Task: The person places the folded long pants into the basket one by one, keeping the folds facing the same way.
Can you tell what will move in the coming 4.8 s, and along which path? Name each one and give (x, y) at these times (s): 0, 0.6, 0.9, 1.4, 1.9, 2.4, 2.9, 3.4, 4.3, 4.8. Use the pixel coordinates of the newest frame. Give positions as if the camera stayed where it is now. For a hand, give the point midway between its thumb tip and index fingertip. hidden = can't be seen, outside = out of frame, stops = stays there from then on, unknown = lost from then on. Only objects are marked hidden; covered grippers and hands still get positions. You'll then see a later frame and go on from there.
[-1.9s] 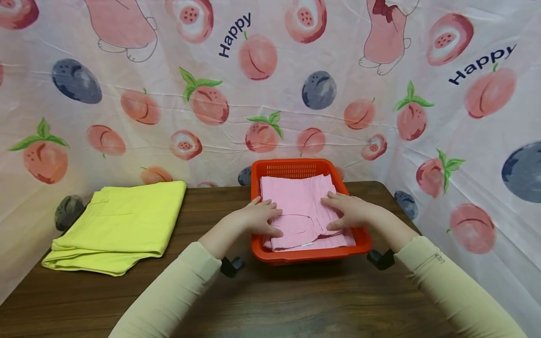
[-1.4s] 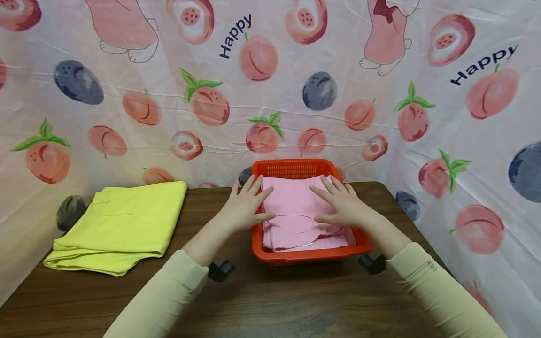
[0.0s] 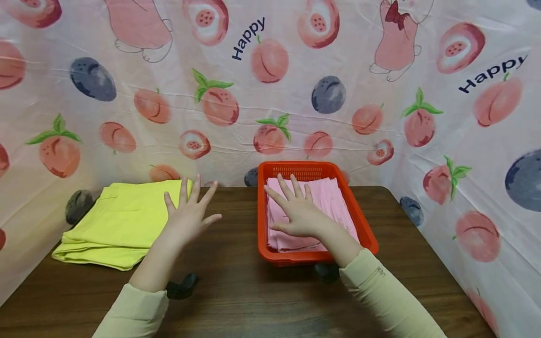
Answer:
left hand: (211, 198) (185, 205) unknown

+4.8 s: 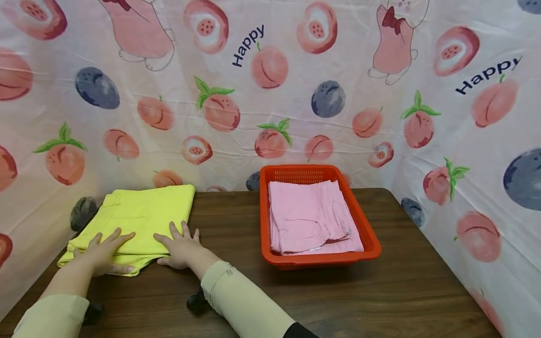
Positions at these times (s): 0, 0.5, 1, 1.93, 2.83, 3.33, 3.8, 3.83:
folded yellow pants: (135, 225) (135, 225) (135, 225) (139, 236) (141, 240) (140, 250) (142, 254) (142, 254)
left hand: (126, 248) (129, 249) (132, 254) (114, 238) unknown
right hand: (145, 247) (149, 247) (153, 251) (165, 244) (177, 228) (176, 235) stops

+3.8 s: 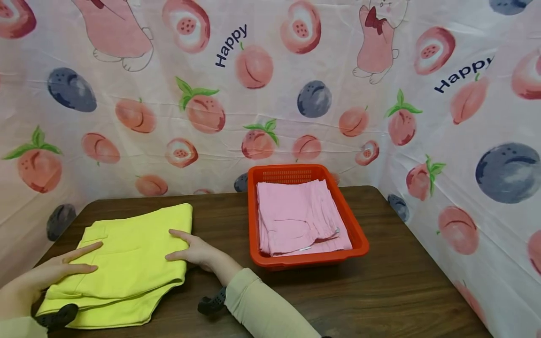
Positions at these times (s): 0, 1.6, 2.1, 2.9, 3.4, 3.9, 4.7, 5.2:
folded yellow pants: (126, 261) (125, 246) (132, 239) (158, 226) (181, 225) (217, 224) (252, 215) (262, 215)
left hand: (95, 250) (90, 229) (96, 218) (121, 205) (141, 205) (174, 203) (208, 195) (217, 198)
right hand: (159, 243) (164, 230) (174, 221) (198, 205) (220, 204) (254, 203) (285, 194) (291, 195)

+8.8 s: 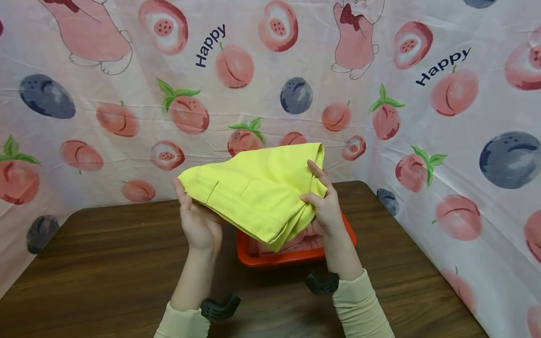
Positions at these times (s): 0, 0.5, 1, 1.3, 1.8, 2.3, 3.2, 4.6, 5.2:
folded yellow pants: (262, 191) (263, 201) (268, 208) (268, 210) (267, 198) (267, 208) (282, 200) (290, 207) (291, 210)
left hand: (174, 185) (185, 185) (207, 186) (207, 192) (201, 188) (209, 190) (228, 191) (242, 198) (246, 200)
right hand: (294, 178) (304, 179) (308, 178) (312, 174) (321, 173) (296, 196) (311, 181) (313, 191) (313, 194)

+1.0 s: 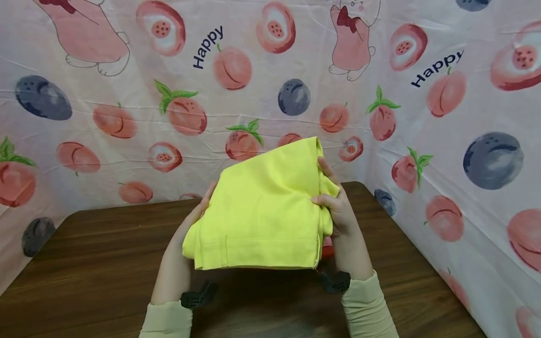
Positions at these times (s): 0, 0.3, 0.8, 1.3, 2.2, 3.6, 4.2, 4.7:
folded yellow pants: (265, 208) (266, 211) (264, 198) (264, 209) (280, 201) (288, 208) (289, 211) (289, 214)
left hand: (205, 187) (205, 193) (199, 189) (207, 191) (225, 192) (240, 199) (244, 201) (252, 208)
right hand: (306, 178) (309, 174) (319, 174) (294, 197) (308, 182) (311, 192) stops

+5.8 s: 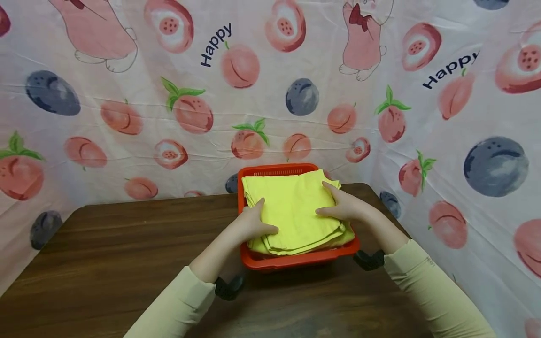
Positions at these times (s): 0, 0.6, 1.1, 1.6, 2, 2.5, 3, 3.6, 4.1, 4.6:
left hand: (261, 211) (262, 218) (262, 223) (262, 225) (258, 207) (265, 192) unknown
right hand: (310, 196) (309, 212) unknown

